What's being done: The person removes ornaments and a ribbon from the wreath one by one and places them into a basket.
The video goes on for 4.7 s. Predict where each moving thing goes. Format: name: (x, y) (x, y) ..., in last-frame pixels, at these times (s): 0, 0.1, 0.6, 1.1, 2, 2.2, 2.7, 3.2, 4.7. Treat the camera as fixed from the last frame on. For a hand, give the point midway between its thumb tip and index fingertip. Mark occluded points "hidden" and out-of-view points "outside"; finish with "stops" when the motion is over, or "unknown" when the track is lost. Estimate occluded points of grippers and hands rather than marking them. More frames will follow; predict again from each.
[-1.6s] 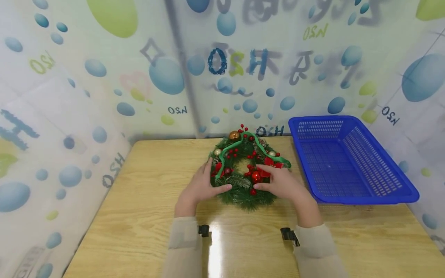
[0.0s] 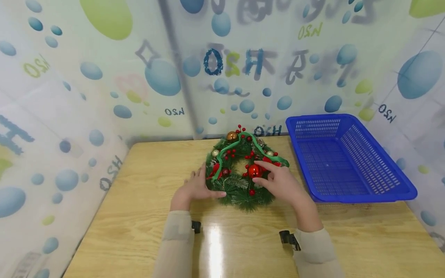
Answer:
large shiny red bauble: (254, 171) (255, 169) (261, 162) (281, 126) (312, 133) (308, 136) (306, 145) (306, 148) (305, 148)
right hand: (249, 171) (250, 169) (255, 160) (278, 124) (308, 133) (304, 136) (303, 143) (304, 140) (228, 154)

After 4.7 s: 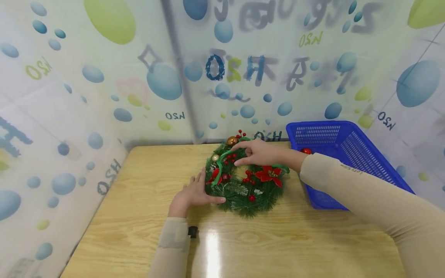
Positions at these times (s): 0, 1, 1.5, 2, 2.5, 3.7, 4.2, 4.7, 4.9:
small dark red bauble: (226, 178) (225, 178) (226, 166) (237, 142) (267, 121) (323, 124) (320, 137) (317, 147) (318, 150)
right hand: (229, 158) (220, 179) (223, 167) (233, 144) (263, 123) (319, 125) (317, 138) (315, 149) (317, 150)

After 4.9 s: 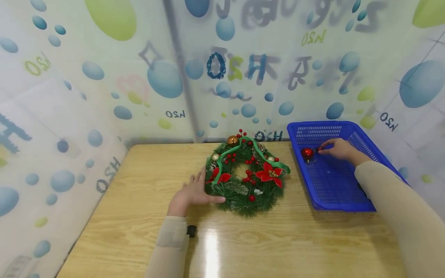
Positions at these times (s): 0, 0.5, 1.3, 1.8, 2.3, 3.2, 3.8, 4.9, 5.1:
small pale gold bauble: (216, 157) (216, 157) (216, 157) (216, 157) (216, 157) (216, 157) (215, 155) (220, 134) (230, 124)
right hand: (318, 151) (318, 129) (263, 119) (228, 128) (207, 147) (209, 159) (207, 156) (213, 135) (223, 125)

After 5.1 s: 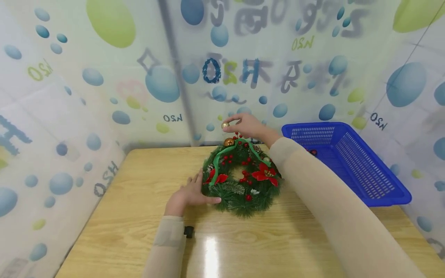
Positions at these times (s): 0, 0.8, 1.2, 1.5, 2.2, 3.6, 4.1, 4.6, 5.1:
small pale gold bauble: (225, 125) (265, 113) (286, 117) (296, 119) (314, 128) (330, 151) (324, 157) stops
right hand: (219, 126) (259, 112) (281, 116) (291, 119) (310, 128) (326, 152) (326, 154) (325, 144) (313, 127)

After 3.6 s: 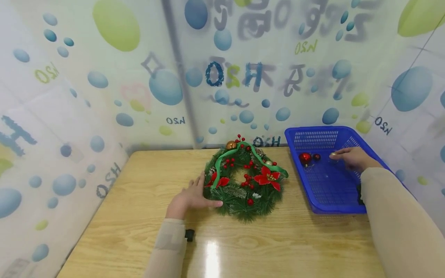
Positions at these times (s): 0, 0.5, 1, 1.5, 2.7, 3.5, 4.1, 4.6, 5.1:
right hand: (329, 156) (329, 157) (328, 147) (316, 131) (261, 129) (233, 140) (225, 142) stops

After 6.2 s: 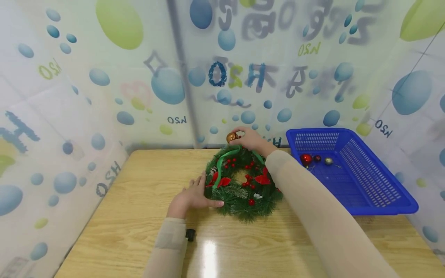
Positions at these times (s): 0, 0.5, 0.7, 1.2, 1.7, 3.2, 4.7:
large shiny copper-gold bauble: (232, 138) (244, 126) (252, 128) (288, 133) (308, 140) (323, 166) (341, 175)
right hand: (226, 137) (238, 126) (246, 127) (282, 133) (304, 140) (319, 167) (287, 138)

